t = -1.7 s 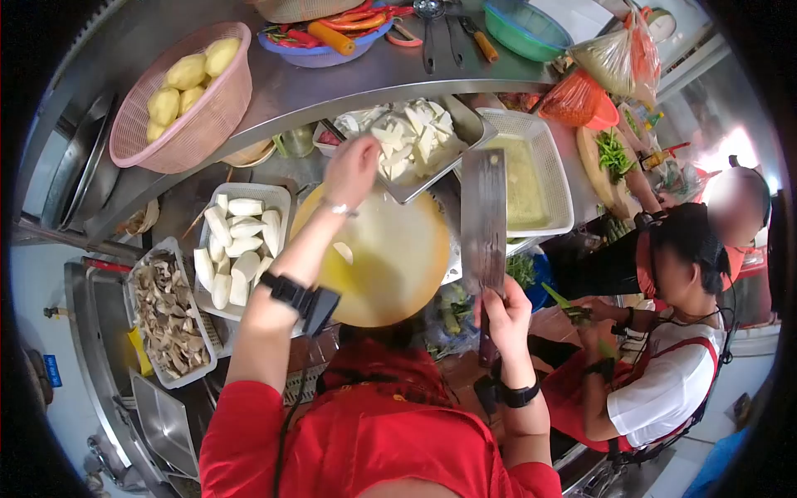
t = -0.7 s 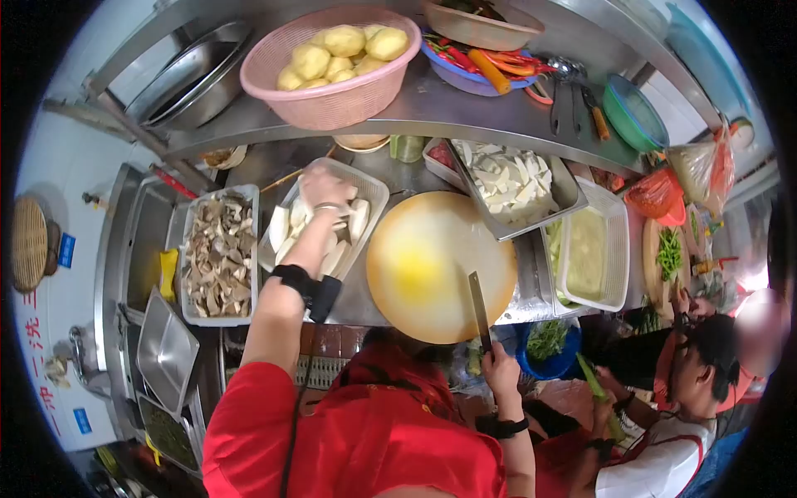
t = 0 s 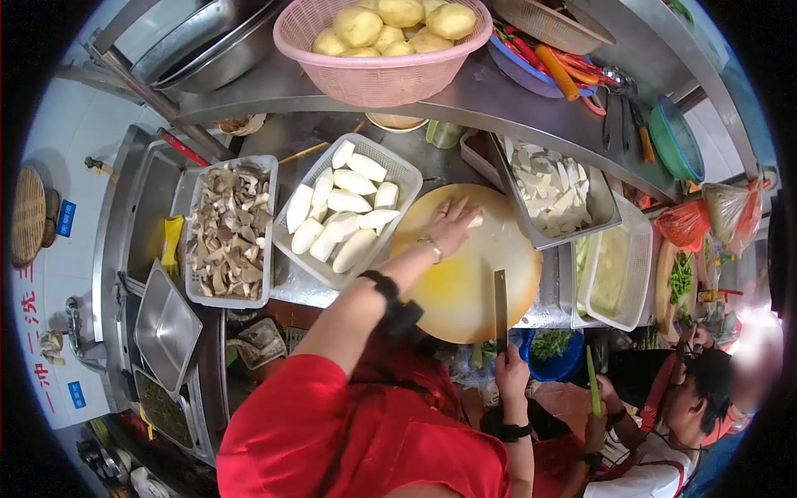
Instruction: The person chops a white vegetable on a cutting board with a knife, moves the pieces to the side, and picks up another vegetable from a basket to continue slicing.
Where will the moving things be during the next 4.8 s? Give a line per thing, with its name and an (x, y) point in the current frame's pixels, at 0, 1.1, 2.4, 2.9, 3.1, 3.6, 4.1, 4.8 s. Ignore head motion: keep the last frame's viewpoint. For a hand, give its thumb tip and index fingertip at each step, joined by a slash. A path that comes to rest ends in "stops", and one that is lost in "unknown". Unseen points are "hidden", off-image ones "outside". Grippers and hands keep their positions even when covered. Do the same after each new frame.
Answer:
steel cleaver with dark handle: (501, 311) (473, 310) (441, 281) (468, 298) (470, 299) (468, 297) (465, 297) (456, 291)
white mushroom stem half: hidden hidden (447, 279) (496, 255) stops
left hand: (459, 223)/(476, 208) (445, 298)/(450, 287) (432, 291)/(435, 286) (443, 281)/(443, 271) (442, 290)/(444, 282) (442, 293)/(443, 290) stops
right hand: (503, 353)/(505, 346) (485, 352)/(488, 341) (461, 325)/(463, 320) (478, 342)/(484, 337) (482, 342)/(488, 339) (482, 340)/(487, 340) (478, 337)/(485, 336) (467, 329)/(475, 331)

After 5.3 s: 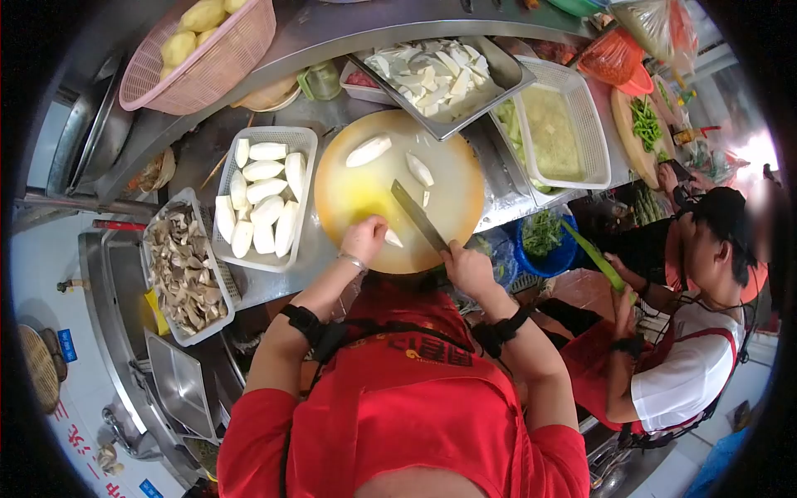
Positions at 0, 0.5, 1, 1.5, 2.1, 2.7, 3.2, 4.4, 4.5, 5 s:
steel cleaver with dark handle: (421, 218) (409, 230) (400, 229) (396, 225) (394, 227) (397, 228) (389, 228) (449, 237) (446, 241) (467, 238)
first bunch of white mushroom slices: hidden hidden (407, 209) (407, 209) (407, 209) (407, 209) (407, 209) (399, 185) (405, 189) (422, 213)
left hand: (380, 232)/(384, 224) (383, 237)/(383, 233) (382, 236)/(381, 234) (381, 238)/(381, 235) (381, 238)/(380, 233) (380, 237)/(380, 233) (381, 237)/(380, 234) (432, 219)/(431, 210) (423, 213)/(423, 205) (407, 221)/(404, 203)
right hand: (444, 254)/(454, 252) (438, 262)/(446, 258) (427, 262)/(438, 260) (426, 261)/(436, 258) (424, 259)/(434, 256) (425, 258)/(437, 257) (419, 260)/(428, 256) (473, 266)/(478, 250) (478, 269)/(479, 253) (483, 268)/(475, 270)

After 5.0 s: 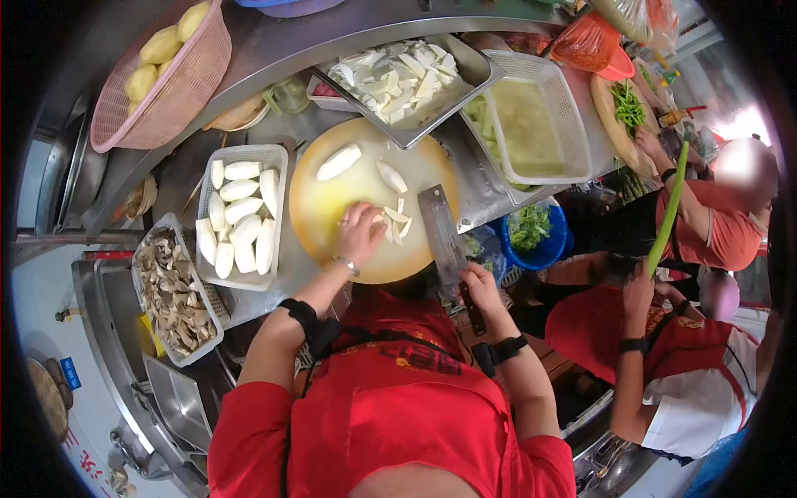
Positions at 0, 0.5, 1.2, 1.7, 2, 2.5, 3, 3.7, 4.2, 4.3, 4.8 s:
steel cleaver with dark handle: (445, 243) (393, 255) (520, 213) (432, 230) (401, 236) (386, 237) (378, 238) (377, 239) (369, 238) (371, 238) (390, 229)
white mushroom stem half: (392, 176) (392, 176) (394, 178) (363, 240) (367, 243) (367, 241) (362, 241) (366, 243) (364, 241) (364, 242) (356, 232)
first bunch of white mushroom slices: (394, 223) (373, 222) hidden hidden hidden hidden hidden hidden hidden hidden hidden
left hand: (383, 230)/(378, 212) (382, 218)/(364, 199) (389, 162)/(390, 154) (364, 249)/(368, 233) (357, 252)/(355, 245) (356, 250)/(355, 246) (356, 247)/(355, 244) (356, 248)/(355, 246) (357, 246)/(355, 244) (356, 248)/(355, 245) (356, 242)/(361, 236)
right hand: (462, 272)/(454, 274) (410, 284)/(401, 284) (521, 260)/(511, 254) (457, 274)/(457, 265) (431, 271)/(438, 267) (420, 269)/(426, 267) (416, 271)/(420, 266) (405, 266)/(419, 263) (401, 262)/(414, 260) (400, 265)/(414, 263) (416, 256)/(432, 256)

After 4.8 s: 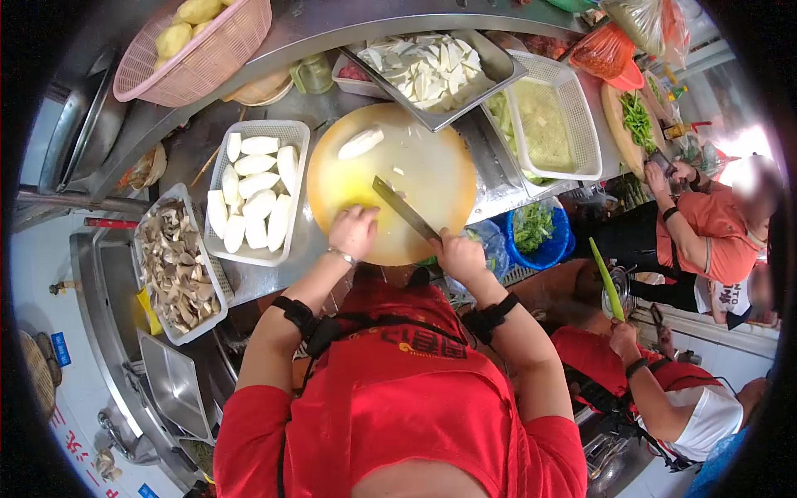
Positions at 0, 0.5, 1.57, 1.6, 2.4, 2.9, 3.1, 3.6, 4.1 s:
steel cleaver with dark handle: (408, 212) (405, 219) (390, 221) (388, 222) (389, 220) (383, 219) (403, 209) (399, 205) (392, 199)
white mushroom stem half: (371, 214) (384, 226) (388, 225) (388, 226) (382, 226) (377, 225) hidden hidden hidden
second bunch of white mushroom slices: (384, 185) (384, 185) (384, 185) (384, 185) (384, 185) (384, 185) (378, 187) (363, 192) (343, 202)
left hand: (374, 222)/(379, 217) (372, 229)/(377, 220) (374, 229)/(375, 226) (373, 230)/(375, 226) (373, 229)/(374, 225) (372, 230)/(372, 224) (339, 219)/(339, 210) (328, 281)/(295, 248) (299, 317)/(253, 282)
right hand: (432, 240)/(447, 241) (430, 250)/(443, 251) (418, 251)/(431, 250) (416, 252)/(429, 251) (417, 249)/(430, 247) (412, 250)/(424, 247) (428, 243)/(438, 242) (427, 231)/(439, 231) (412, 229)/(430, 215)

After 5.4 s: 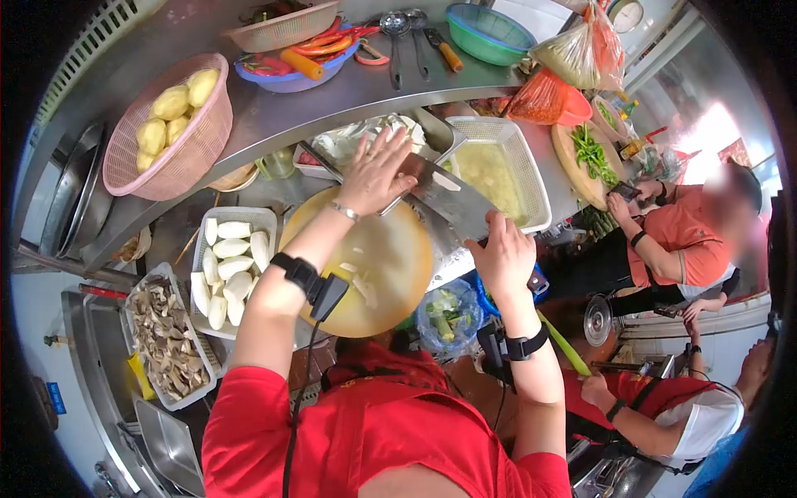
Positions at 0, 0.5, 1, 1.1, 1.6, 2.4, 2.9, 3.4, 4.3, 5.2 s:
steel cleaver with dark handle: (450, 200) (446, 207) (407, 303) (404, 303) (395, 274) (344, 280) (306, 355) (306, 355) (306, 355) (352, 276)
small bunch of white mushroom slices: (361, 286) (361, 286) (365, 291) (364, 291) (382, 242) hidden hidden hidden hidden hidden
left hand: (415, 182)/(408, 140) (371, 178)/(356, 152) (362, 308)/(351, 281) (359, 309)/(341, 283) (386, 226)/(374, 194) (285, 361)/(243, 292) (297, 402)/(232, 391) (299, 414)/(235, 389) (301, 414)/(247, 418) (305, 252)/(297, 237)
right hand: (471, 243)/(490, 219) (471, 256)/(493, 229) (426, 327)/(423, 332) (421, 328)/(418, 333) (403, 305)/(401, 312) (361, 294)/(361, 284) (313, 400)/(306, 389) (312, 410)/(312, 405) (324, 415)/(311, 405) (404, 314)/(393, 294)

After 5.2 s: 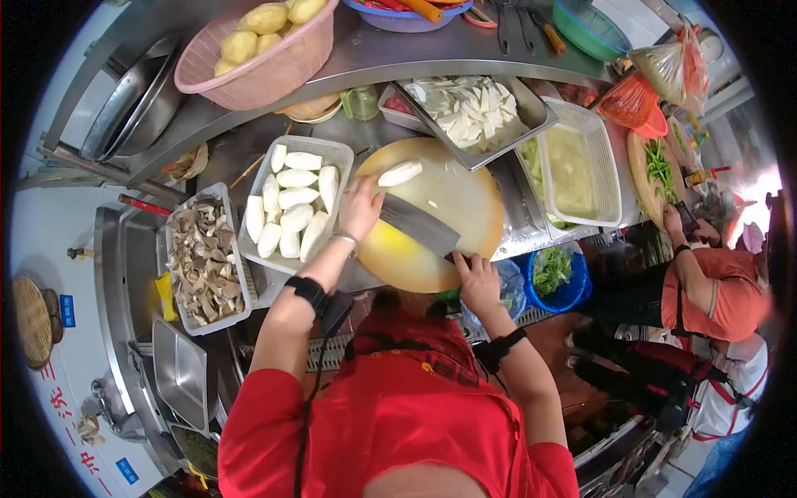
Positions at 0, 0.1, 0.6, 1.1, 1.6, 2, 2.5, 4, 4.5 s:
steel cleaver with dark handle: (423, 228) (426, 232) (469, 245) (442, 246) (437, 246) (427, 242) (451, 230) (448, 225) (454, 234)
white king oyster mushroom stem: (400, 173) (401, 170) (403, 227) (415, 240) (414, 241) (407, 240) (420, 237) stops
white mushroom stem half: hidden hidden hidden hidden hidden hidden (445, 212) (459, 198) (459, 198)
left hand: (380, 194)/(375, 177) (396, 183)/(387, 163) (393, 240)/(399, 219) (409, 255)/(413, 246) (409, 254)/(412, 249) (408, 255)/(411, 250) (416, 242)/(418, 236) (346, 296)/(306, 268) (381, 274)/(348, 229)
right hand: (465, 278)/(460, 255) (470, 278)/(461, 254) (489, 294)/(492, 282) (471, 279)/(475, 274) (471, 280)/(477, 277) (458, 276)/(469, 273) (474, 262)/(480, 260) (468, 260)/(477, 263) (470, 268)/(472, 263)

